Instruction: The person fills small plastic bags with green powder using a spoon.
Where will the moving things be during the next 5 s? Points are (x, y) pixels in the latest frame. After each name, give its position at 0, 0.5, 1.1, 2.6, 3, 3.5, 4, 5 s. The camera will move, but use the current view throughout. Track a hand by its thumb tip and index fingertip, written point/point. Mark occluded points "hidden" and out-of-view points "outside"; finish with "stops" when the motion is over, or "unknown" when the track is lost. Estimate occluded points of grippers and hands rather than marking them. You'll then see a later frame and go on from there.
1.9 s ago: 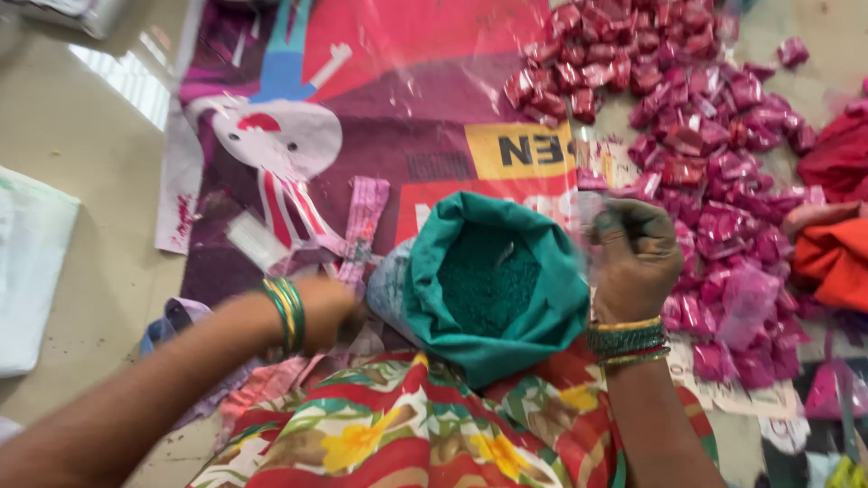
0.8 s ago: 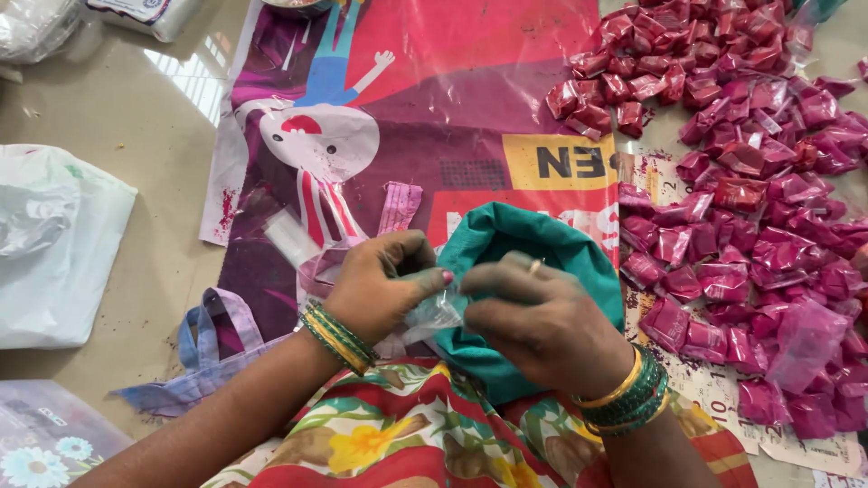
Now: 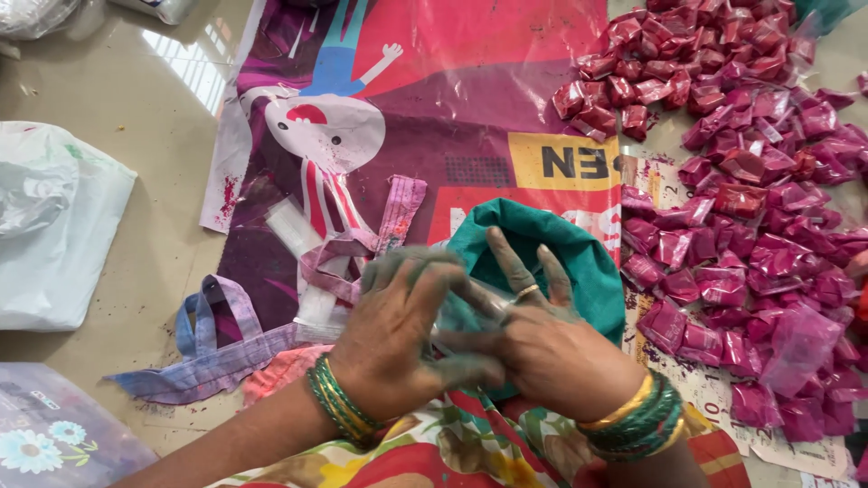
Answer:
metal spoon: (538, 270) (538, 270) (530, 265) (521, 257) (532, 263) (554, 263) (482, 345) (520, 273)
small clear plastic bag: (468, 312) (455, 356) (467, 353) (448, 341) (446, 337) (456, 341) (449, 343) (448, 343)
left hand: (493, 369)/(467, 279) (461, 386)/(474, 301) (459, 405)/(457, 299) (457, 394)/(433, 293) (460, 392)/(430, 291) (468, 396)/(439, 292) (464, 393)/(435, 292) (465, 395)/(434, 297)
right hand: (479, 376)/(437, 344) (510, 410)/(463, 382) (524, 270)/(540, 263) (535, 261)/(538, 253) (548, 250)/(553, 248) (612, 235)/(617, 233) (523, 360)/(521, 348) (543, 252)/(549, 253)

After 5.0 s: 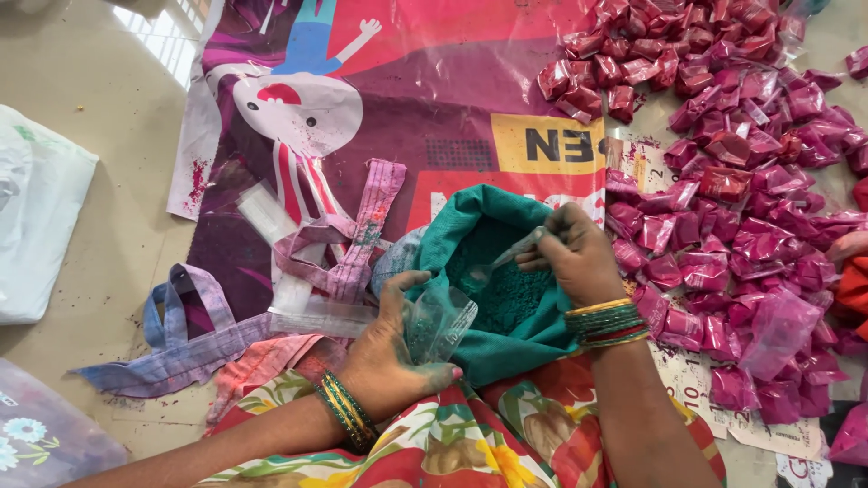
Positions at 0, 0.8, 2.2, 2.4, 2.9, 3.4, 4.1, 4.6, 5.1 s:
metal spoon: (513, 252) (487, 286) (517, 255) (531, 246) (517, 260) (496, 275) (500, 253) (531, 245) (520, 257)
right hand: (537, 231)/(543, 231) (540, 277)/(538, 270) (551, 226)/(557, 225) (579, 218)/(586, 215) (575, 226)/(579, 222) (570, 286)/(571, 276) (507, 247)/(512, 240) (571, 219)/(577, 217) (567, 232)/(572, 227)

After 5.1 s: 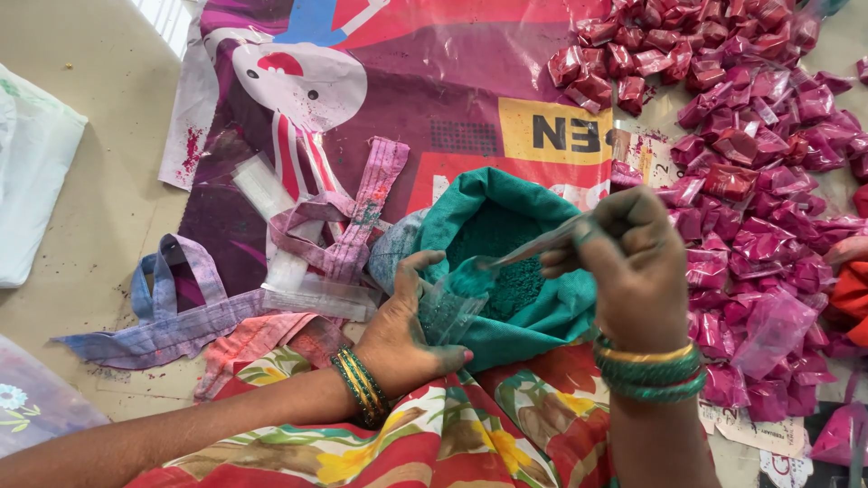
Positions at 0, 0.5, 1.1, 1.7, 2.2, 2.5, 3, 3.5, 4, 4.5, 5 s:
metal spoon: (532, 248) (547, 236) hidden hidden hidden hidden hidden (526, 263) (523, 253) (565, 233) (501, 301)
small clear plastic bag: (450, 306) (438, 309) (436, 304) (449, 326) (458, 313) (458, 314) (429, 267) (425, 271) (425, 282) (443, 307) (438, 303)
left hand: (466, 357)/(438, 254) (457, 355)/(427, 254) (456, 348)/(422, 248) (456, 377)/(463, 316) (451, 363)/(451, 309) (450, 370)/(443, 307) (428, 303)/(424, 283) (371, 261)/(419, 273) (373, 267)/(419, 291) (395, 279)/(428, 316) (380, 277)/(430, 311)
right hand: (582, 225)/(588, 220) (603, 253)/(608, 237) (483, 321)/(476, 275) (508, 330)/(498, 320) (505, 363)/(496, 338) (513, 355)/(502, 324) (517, 282)/(535, 270) (526, 255)/(535, 252) (545, 237)/(549, 237) (631, 213)/(635, 211) (562, 339)/(569, 325)

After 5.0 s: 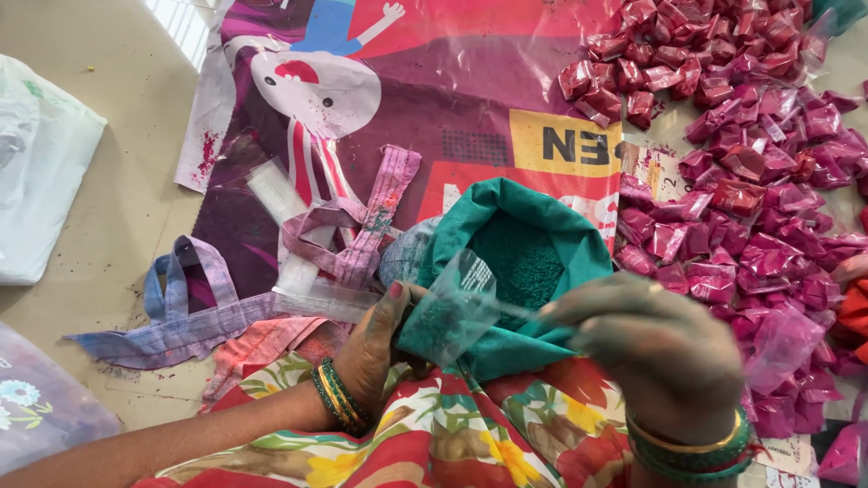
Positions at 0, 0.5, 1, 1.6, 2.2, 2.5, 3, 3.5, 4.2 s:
metal spoon: (513, 310) (533, 261) (526, 260) (510, 259) stops
small clear plastic bag: (449, 310) (442, 281) (505, 335) (618, 159) outside outside hidden hidden hidden
left hand: (390, 283)/(439, 318) (431, 307)/(430, 287) (491, 350)/(482, 287) (485, 334)/(473, 258) (274, 217)/(267, 201) (281, 229)/(272, 201) (259, 184)/(236, 156) (263, 162)/(259, 160) (269, 126)/(261, 138)
right hand: (574, 350)/(581, 336) (566, 242)/(570, 244) (543, 388)/(547, 325) (643, 165)/(641, 156) (573, 33)/(568, 20) (504, 195)/(495, 176) (561, 240)/(557, 225) (567, 218)/(561, 207) (543, 214)/(536, 201)

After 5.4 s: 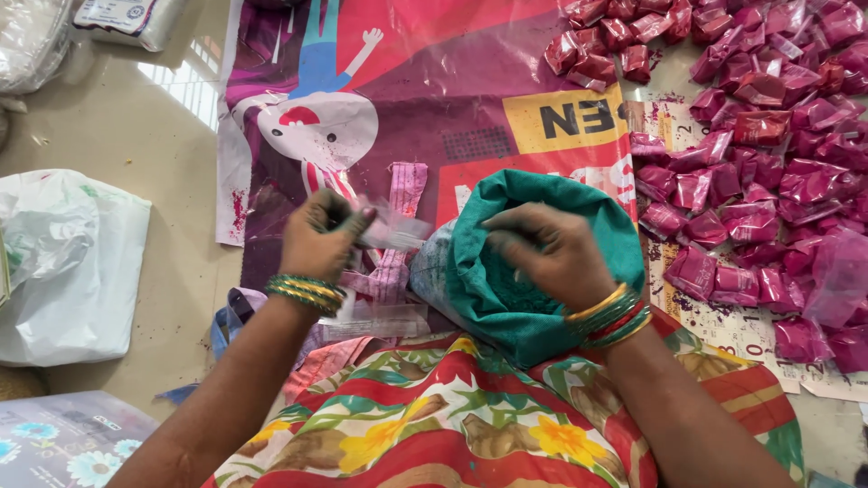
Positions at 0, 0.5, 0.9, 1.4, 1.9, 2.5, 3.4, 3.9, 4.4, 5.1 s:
metal spoon: (508, 260) (508, 260) (508, 260) (508, 260) (508, 260) (508, 260) (508, 260) (508, 260) (512, 236) (514, 232)
small clear plastic bag: (391, 228) (409, 263) (433, 286) (432, 282) (426, 304) (421, 291) (449, 308) (461, 311) (463, 311) (447, 313)
small clear plastic bag: hidden hidden hidden hidden hidden (364, 245) (296, 241) stops
left hand: (370, 212)/(353, 219) (386, 233)/(381, 245) (420, 260)/(427, 258) (434, 292)/(427, 264) (418, 285)/(410, 258) (373, 242)/(364, 225) (472, 351)/(444, 263) (471, 355)/(437, 261) (479, 362)/(440, 272) (467, 352)/(420, 279)
right hand: (498, 245)/(490, 225) (478, 264)/(488, 247) (459, 298)/(442, 276) (470, 295)/(446, 291) (461, 337)/(456, 334) (473, 333)/(426, 323) (493, 335)/(462, 326) (537, 220)/(546, 225) (524, 214)/(536, 215) (532, 217)/(536, 214)

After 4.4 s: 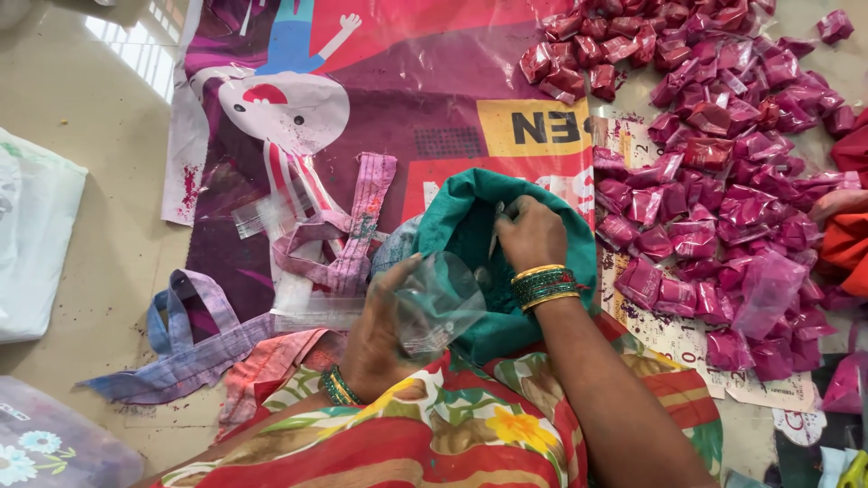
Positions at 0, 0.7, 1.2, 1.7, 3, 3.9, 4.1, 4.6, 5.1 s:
metal spoon: (495, 230) (509, 226) (507, 229) (516, 231) (483, 231) (511, 227) (490, 239) (399, 261) (485, 242)
small clear plastic bag: (437, 302) (419, 304) (423, 301) (428, 299) (414, 304) (424, 303) stops
left hand: (448, 355)/(418, 261) (435, 344)/(395, 267) (431, 342)/(395, 269) (434, 345)/(400, 266) (430, 337)/(390, 273) (435, 339)/(398, 272) (436, 340)/(399, 273) (433, 340)/(390, 274) (435, 341)/(397, 277)
right hand: (499, 212)/(510, 214) (510, 214)/(513, 212) (509, 223)/(516, 226) (553, 212)/(564, 208) (495, 235)/(496, 233) (569, 207)/(581, 204) (562, 214)/(571, 213) (518, 262)/(525, 260) (491, 245)/(497, 241)

